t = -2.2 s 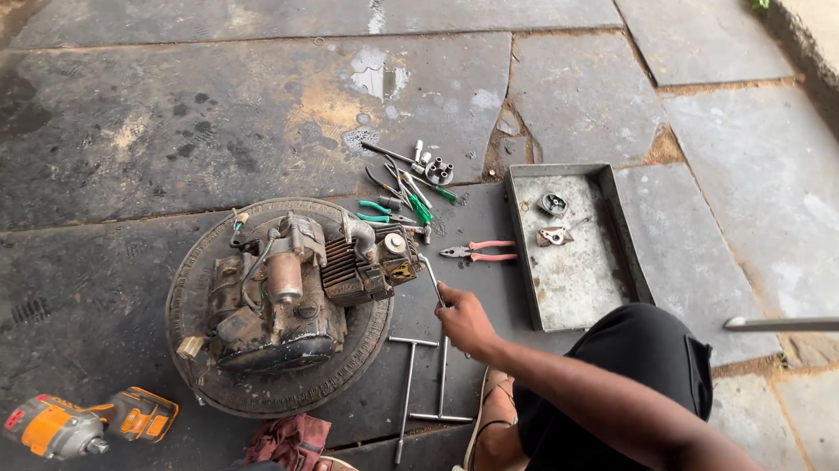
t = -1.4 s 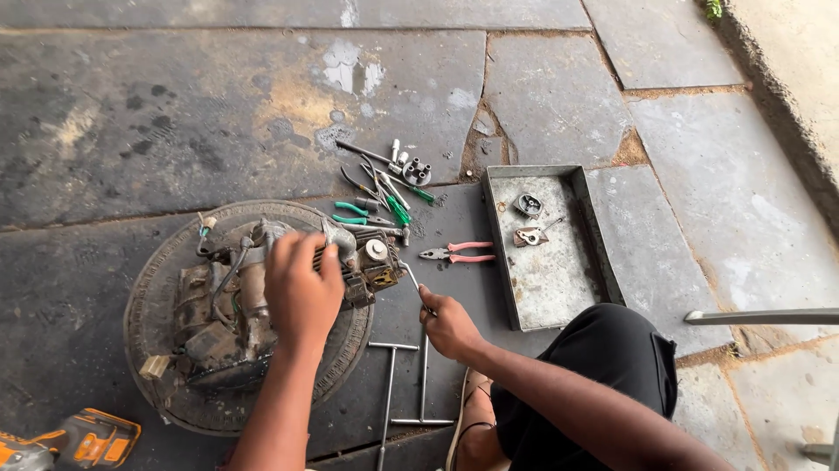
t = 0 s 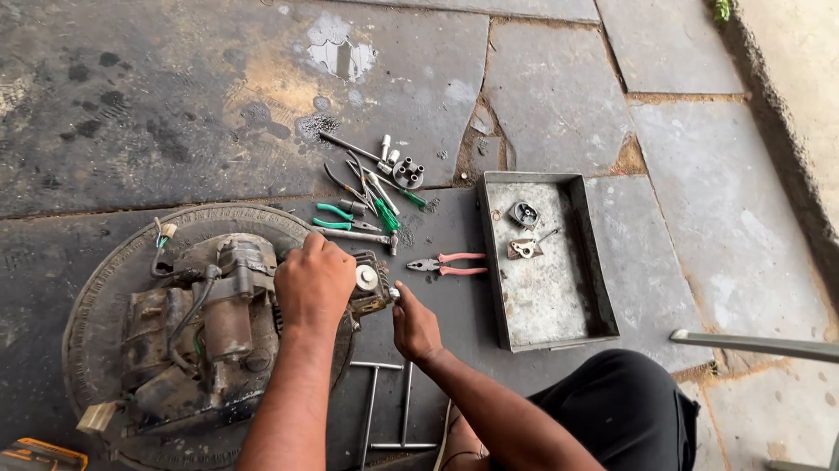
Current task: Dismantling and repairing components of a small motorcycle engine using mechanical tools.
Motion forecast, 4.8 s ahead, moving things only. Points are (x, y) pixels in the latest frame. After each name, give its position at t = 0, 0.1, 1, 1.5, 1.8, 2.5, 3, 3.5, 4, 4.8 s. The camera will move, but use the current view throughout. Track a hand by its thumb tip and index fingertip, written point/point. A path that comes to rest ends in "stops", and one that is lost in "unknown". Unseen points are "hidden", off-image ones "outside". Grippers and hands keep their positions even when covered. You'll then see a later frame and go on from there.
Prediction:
silver offset ring spanner: (400, 306) (402, 302) (415, 339) (411, 330) (405, 281) (405, 342) (370, 349) (404, 361) (411, 333) (409, 354)
left hand: (330, 251)/(326, 261) (330, 250)/(326, 259) (333, 244)/(322, 251) (336, 247)/(328, 256) (339, 241)/(331, 249) (341, 261)/(319, 250) (253, 356)/(232, 342) (270, 351)/(255, 339) (301, 342)/(292, 336) (405, 400)/(393, 372)
right hand: (398, 309)/(399, 282) (407, 301)/(406, 276) (395, 307)/(399, 303) (412, 358)/(416, 348) (399, 284)/(404, 278) (422, 291)/(384, 329) (386, 285)/(378, 293) (389, 317)/(392, 322) (399, 326)/(414, 335) (405, 324)/(399, 331)

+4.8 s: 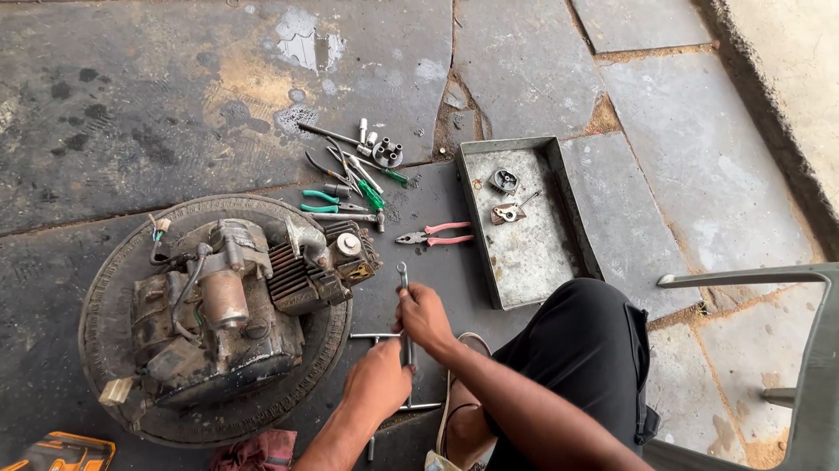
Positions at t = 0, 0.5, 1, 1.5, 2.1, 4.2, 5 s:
silver offset ring spanner: (406, 318) (393, 263) (400, 275) (408, 286) (391, 293) (406, 339) (403, 348)
left hand: (406, 360)/(393, 336) (239, 290)/(197, 275) (245, 290)/(197, 267) (249, 286)/(204, 264) (246, 293)/(186, 261) unknown
right hand: (401, 291)/(395, 299) (389, 257)/(383, 244) (377, 261)/(369, 261) (387, 260)/(381, 259) (384, 307)/(396, 314) (413, 269)/(414, 286) (407, 342)/(405, 353)

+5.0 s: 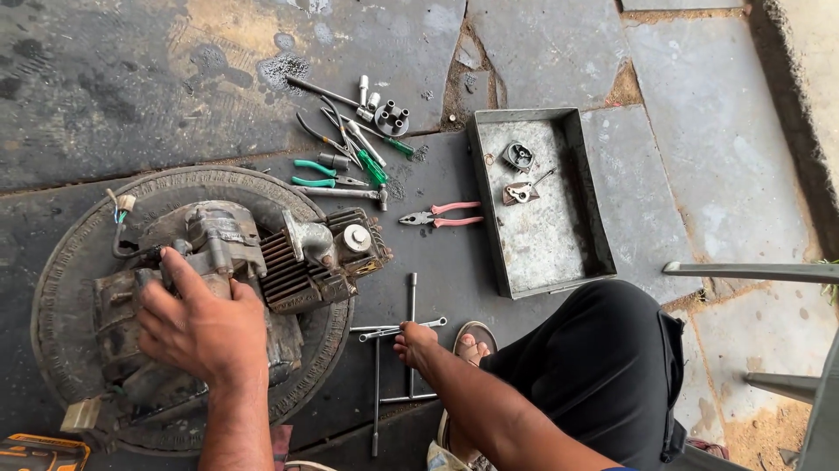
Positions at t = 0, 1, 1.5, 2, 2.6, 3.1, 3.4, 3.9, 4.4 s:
silver offset ring spanner: (401, 330) (412, 276) (411, 279) (401, 280) (432, 268) (429, 290) (428, 311) (418, 323) (413, 291)
left hand: (232, 287)/(167, 256) (239, 292)/(173, 256) (241, 289)/(175, 255) (242, 290)/(174, 256) (252, 294)/(195, 260) (241, 291)/(180, 259) (239, 293)/(174, 260) (243, 296)/(174, 261) (247, 297)/(186, 258)
right hand: (404, 321)/(401, 333) (414, 285)/(409, 262) (420, 291)/(411, 267) (410, 304)/(404, 291) (430, 284)/(434, 289) (437, 320)/(430, 301) (440, 327)/(431, 333) (427, 344)/(417, 331) (409, 295)/(409, 294)

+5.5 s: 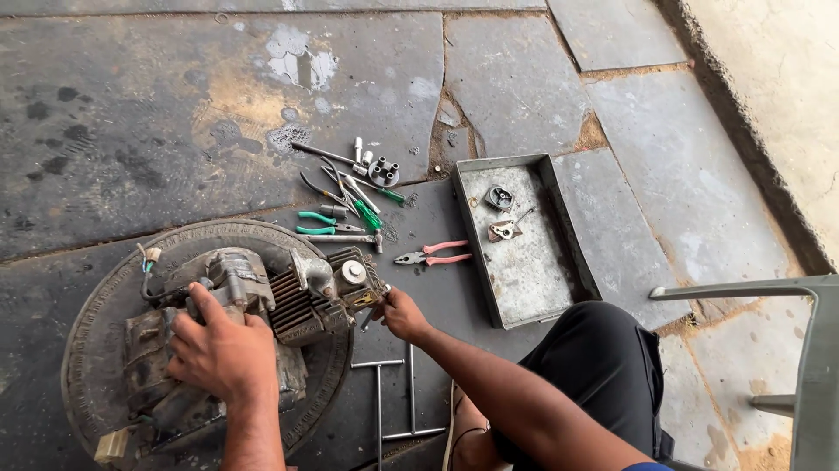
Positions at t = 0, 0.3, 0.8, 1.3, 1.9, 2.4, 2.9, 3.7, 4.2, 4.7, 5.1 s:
silver offset ring spanner: (376, 309) (409, 269) (412, 284) (410, 288) (417, 279) (412, 291) (395, 288) (405, 271) (370, 214) (365, 224) (376, 236)
left hand: (247, 320)/(189, 287) (247, 321)/(190, 288) (248, 319)/(192, 286) (247, 319)/(191, 286) (251, 318)/(196, 285) (257, 318)/(203, 287) (256, 316)/(204, 285) (266, 318)/(220, 286) (263, 322)/(217, 291) (256, 320)/(205, 291) (256, 328)/(203, 298)
right hand: (378, 297)/(375, 298) (402, 269)/(402, 250) (385, 263)/(384, 268) (377, 262)/(374, 266) (384, 262)/(377, 263) (393, 292)/(395, 300) (398, 311)/(407, 313) (384, 276)/(388, 268) (320, 186)/(355, 137) (408, 271)/(417, 272) (378, 215)/(359, 248)

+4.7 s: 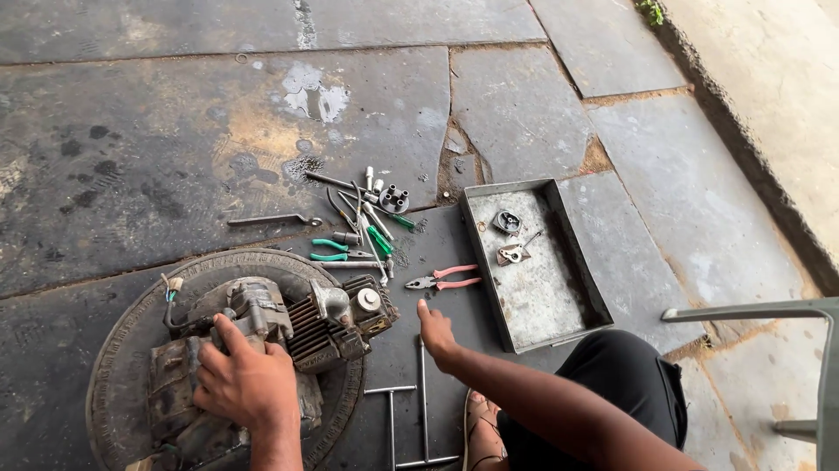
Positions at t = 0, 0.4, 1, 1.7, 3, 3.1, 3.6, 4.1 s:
silver offset ring spanner: (372, 249) (384, 261) (411, 347) stops
flat steel ring wrench: (273, 220) (273, 220) (273, 220) (292, 222) (375, 372) (367, 372) (407, 378) (411, 370)
left hand: (264, 346)/(215, 317) (265, 354)/(213, 324) (268, 356)/(219, 326) (286, 369)/(247, 335) (379, 354)/(390, 363) (375, 353)/(385, 364) (407, 358)/(422, 366) (413, 361)/(424, 362)
right hand: (416, 296)/(424, 296) (386, 241)/(366, 273) (405, 298)/(404, 289) (323, 230)/(319, 234) (370, 298)/(373, 289) (370, 300)/(373, 291) (371, 305)/(377, 295) (368, 310)/(378, 300)

